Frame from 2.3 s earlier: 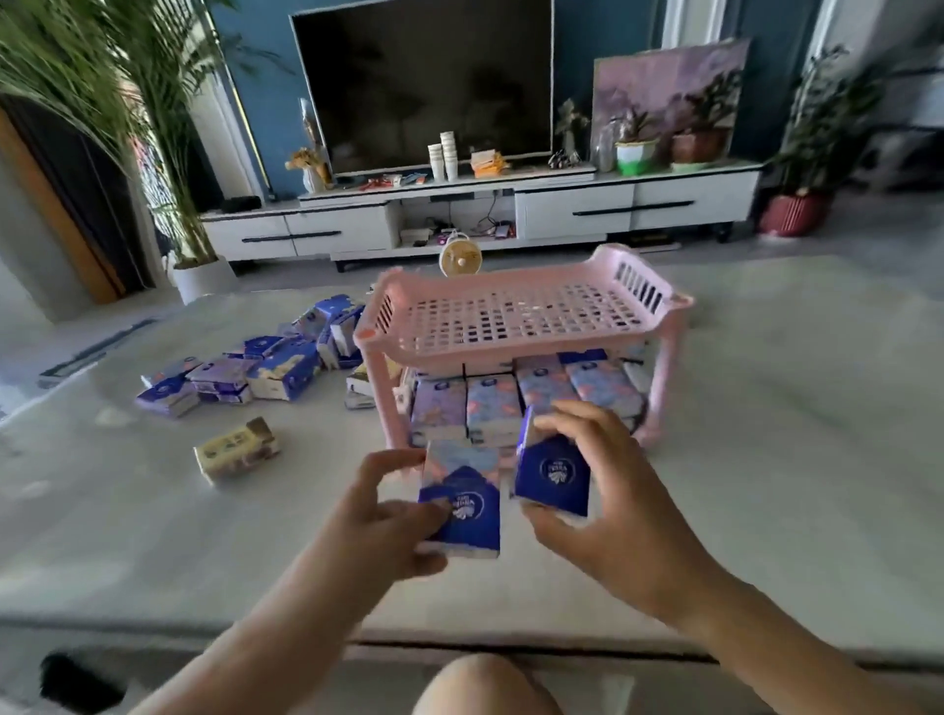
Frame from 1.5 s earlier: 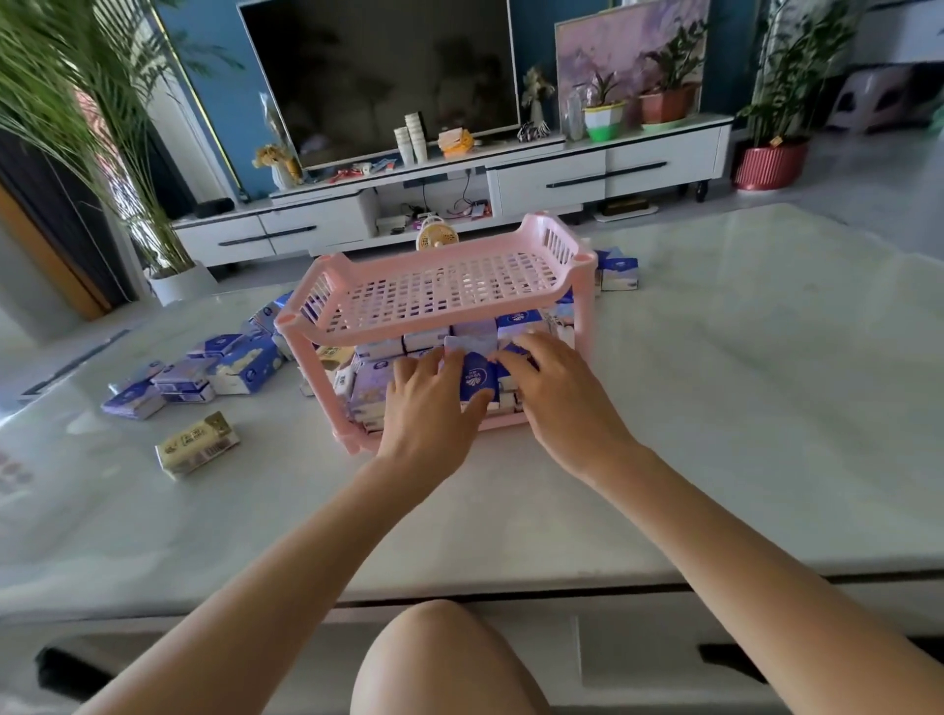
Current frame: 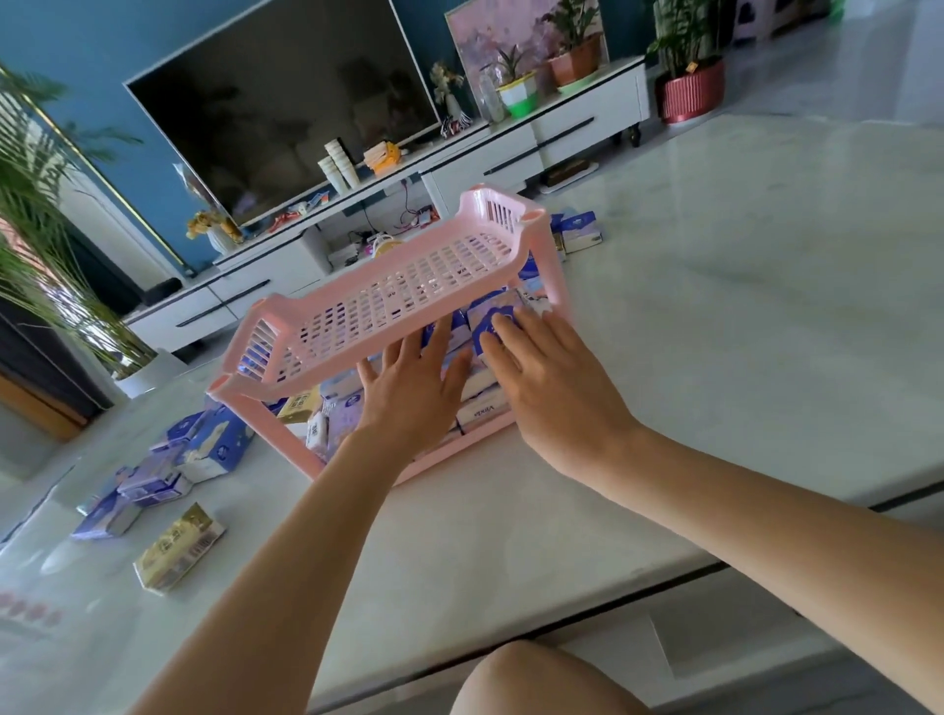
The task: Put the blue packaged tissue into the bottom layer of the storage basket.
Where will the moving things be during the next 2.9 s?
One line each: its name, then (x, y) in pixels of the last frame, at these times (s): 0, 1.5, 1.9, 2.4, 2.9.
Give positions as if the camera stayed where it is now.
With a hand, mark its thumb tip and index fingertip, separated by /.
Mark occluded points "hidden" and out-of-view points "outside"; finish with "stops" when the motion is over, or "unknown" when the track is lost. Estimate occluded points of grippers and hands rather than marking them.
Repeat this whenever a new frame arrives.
blue and peach tissue pack: (454, 333) (429, 334) stops
dark blue tissue pack: (497, 317) (470, 310) stops
left hand: (462, 348)/(445, 304) (447, 362)/(432, 328) (411, 421)/(423, 408) (418, 454)/(423, 424) (298, 481)/(333, 469)
right hand: (516, 359)/(505, 334) (470, 354)/(473, 339) (488, 365)/(454, 350) (484, 417)/(461, 384) (412, 453)/(378, 422)

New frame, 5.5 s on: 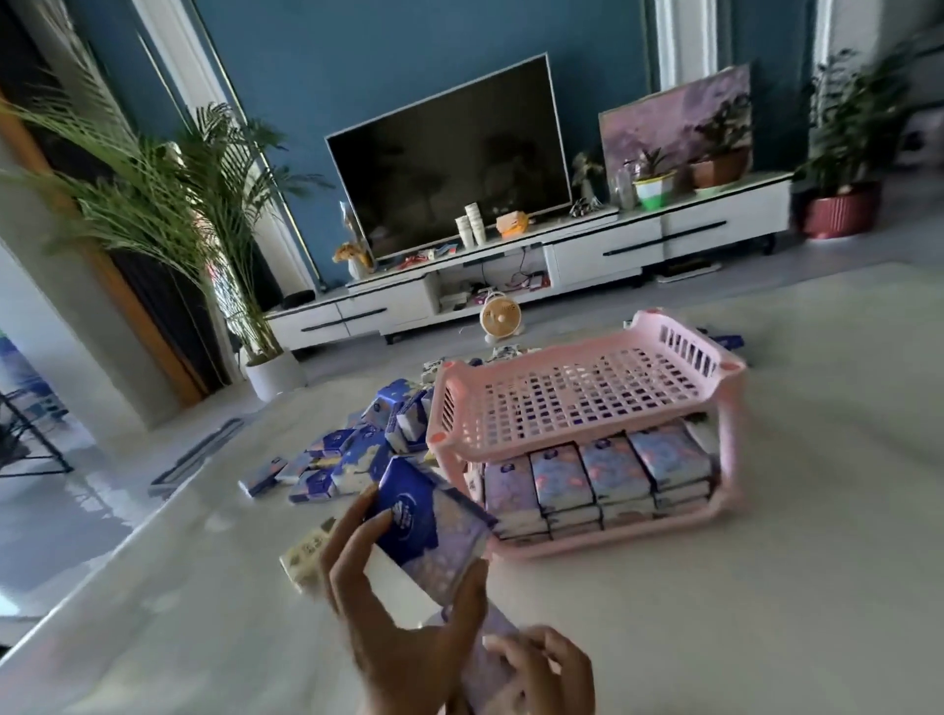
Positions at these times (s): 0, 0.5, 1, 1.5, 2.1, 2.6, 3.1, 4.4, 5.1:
blue and lilac tissue pack: (428, 528) (545, 490) (521, 476) (505, 473) stops
purple floral tissue pack: (484, 656) (631, 517) (589, 471) (559, 467) stops
left hand: (479, 551)/(395, 499) (582, 528)/(533, 476) (540, 513)/(528, 474) (521, 546)/(507, 500) (531, 547)/(518, 484) (565, 552)/(558, 493) (576, 562)/(574, 504) (790, 442)/(757, 400) (779, 427)/(765, 432)
right hand: (491, 582)/(499, 630) (598, 522)/(641, 495) (567, 473)/(602, 455) (572, 494)/(575, 456) (638, 529)/(622, 484) (643, 519)/(618, 456) (644, 532)/(619, 467) (817, 423)/(789, 396) (681, 394)/(713, 387)

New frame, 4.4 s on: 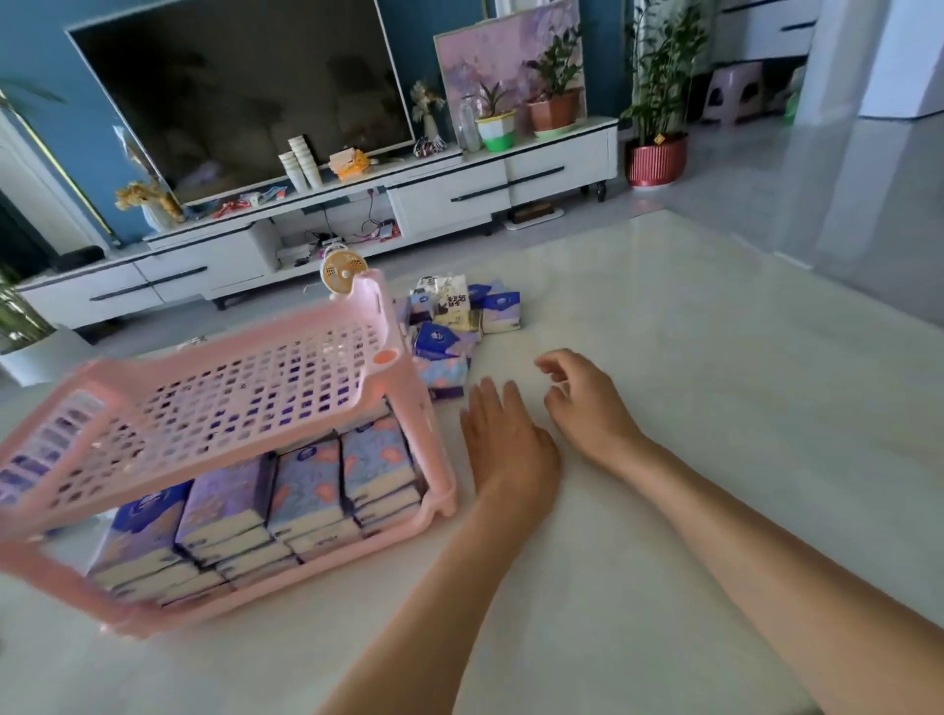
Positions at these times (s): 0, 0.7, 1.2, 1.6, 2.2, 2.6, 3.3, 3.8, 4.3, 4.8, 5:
light blue floral tissue pack: (444, 376) (453, 387) (493, 433) (513, 579) (374, 688) (250, 540) (283, 474) stops
blue and lilac tissue pack: (443, 342) (452, 347) (552, 377) (589, 517) (447, 612) (343, 529) (353, 456) stops
left hand: (523, 417)/(499, 371) (518, 400)/(519, 402) (557, 459)/(561, 471) (567, 639)/(579, 591) outside/(388, 652) (258, 599)/(232, 548) (290, 581)/(280, 486) (313, 580)/(277, 484) (301, 626)/(328, 578) (323, 573)/(320, 480) (323, 566)/(321, 474)
right hand: (554, 391)/(534, 363) (444, 366)/(477, 354) (541, 394)/(555, 367) (594, 574)/(589, 513) (450, 672)/(464, 577) (327, 591)/(380, 508) (331, 525)/(350, 470) (363, 538)/(341, 468) (412, 546)/(387, 508) (357, 557)/(351, 515) (346, 551)/(350, 519)

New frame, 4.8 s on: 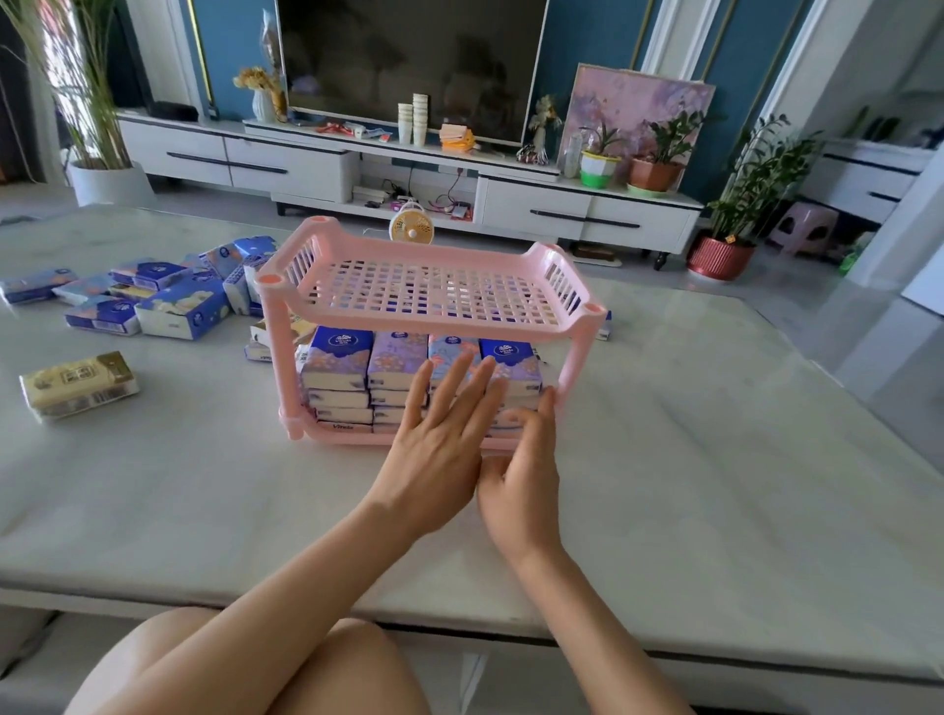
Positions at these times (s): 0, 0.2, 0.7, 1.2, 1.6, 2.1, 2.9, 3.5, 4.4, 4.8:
left hand: (471, 442)/(490, 377) (472, 437)/(487, 374) (488, 431)/(494, 372) (433, 429)/(439, 367) (439, 431)/(449, 368) (450, 434)/(473, 415) (463, 452)/(473, 405) (454, 446)/(462, 409) (457, 442)/(467, 399) (456, 441)/(468, 399)
right hand: (490, 443)/(498, 411) (485, 435)/(501, 413) (499, 449)/(515, 394) (512, 442)/(529, 366) (522, 447)/(530, 384) (501, 464)/(538, 387) (502, 470)/(526, 409) (503, 470)/(526, 407) (499, 470)/(536, 390) (484, 459)/(496, 386)

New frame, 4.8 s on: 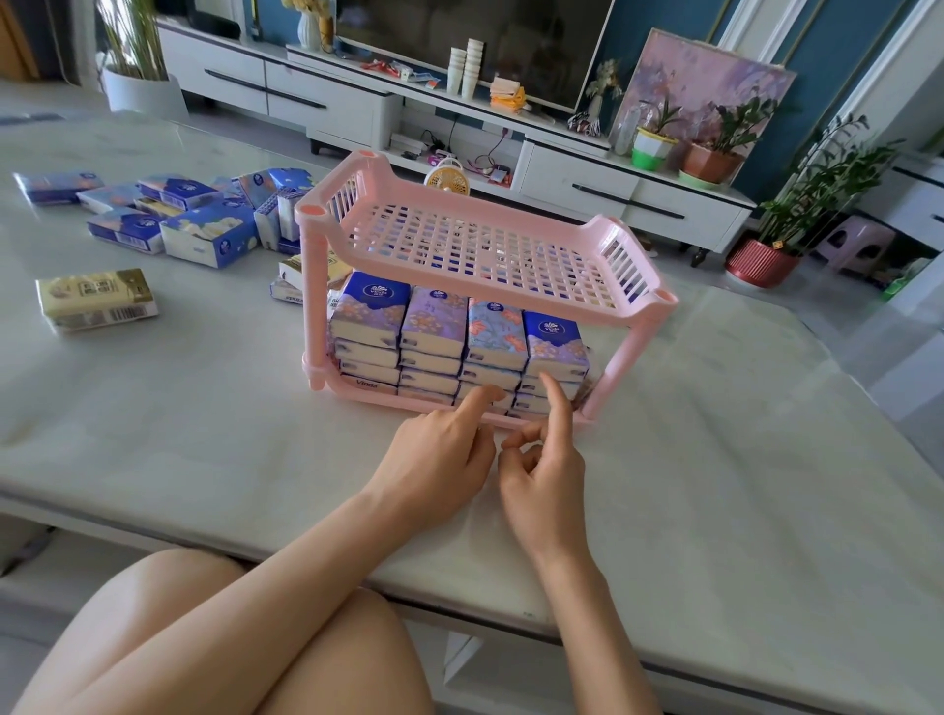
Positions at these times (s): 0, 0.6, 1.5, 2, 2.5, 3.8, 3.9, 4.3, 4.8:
left hand: (487, 419)/(506, 375) (476, 404)/(487, 360) (317, 363)/(278, 316) (329, 338)/(338, 265) (336, 330)/(340, 269) (353, 288)/(347, 270) (363, 292)/(351, 270) (321, 241)/(333, 219) (312, 184)/(355, 222)
right hand: (512, 442)/(538, 366) (492, 415)/(506, 327) (393, 358)/(389, 286) (366, 362)/(377, 286) (365, 356)/(377, 297) (538, 380)/(540, 346) (603, 395)/(634, 369) (651, 326)/(620, 313) (670, 288)/(634, 287)

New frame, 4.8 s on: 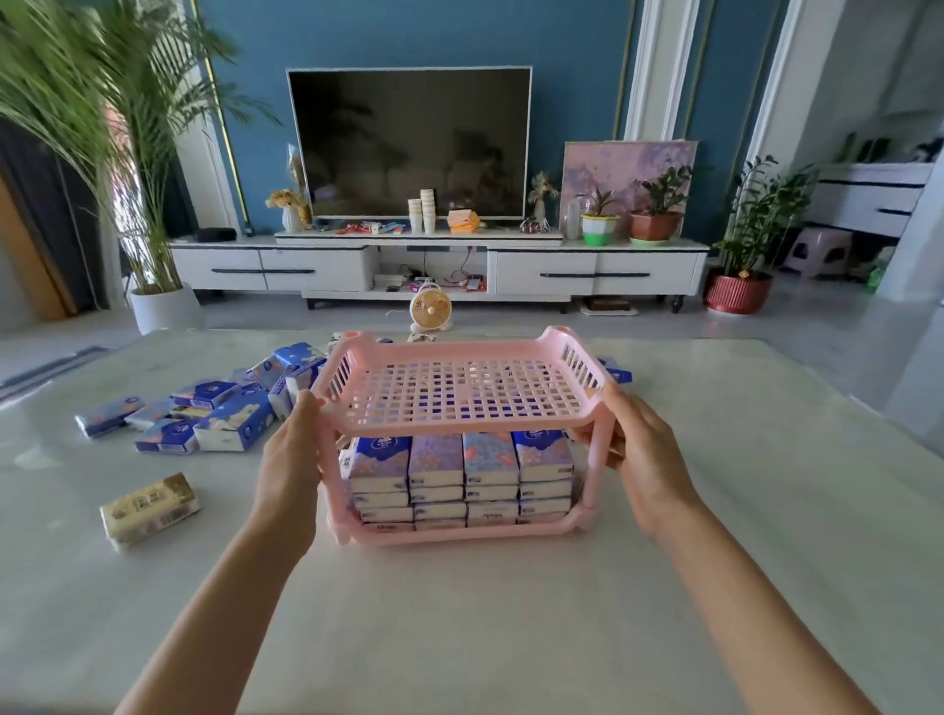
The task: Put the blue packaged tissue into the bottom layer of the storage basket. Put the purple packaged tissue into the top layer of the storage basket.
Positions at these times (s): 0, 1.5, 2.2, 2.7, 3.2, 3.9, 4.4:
gold tissue pack: (326, 428) (326, 428) (326, 428) (310, 422) (266, 447) stops
purple floral tissue pack: hidden (316, 452) (316, 452) (322, 439) (327, 427) (322, 446) (514, 339)
purple floral tissue pack: hidden (378, 428) (378, 428) (378, 428) (378, 428) (377, 438) (556, 364)
left hand: (309, 385)/(347, 399) (620, 373)/(649, 392) (385, 456)/(377, 420) (351, 417)/(298, 402) (357, 424)/(344, 403) (341, 455)/(305, 428) (547, 376)/(526, 320)
right hand: (605, 384)/(579, 388) outside/(908, 425) (484, 480)/(482, 442) (395, 444)/(428, 412) (398, 441)/(396, 408) (364, 448)/(384, 430) (543, 363)/(568, 319)

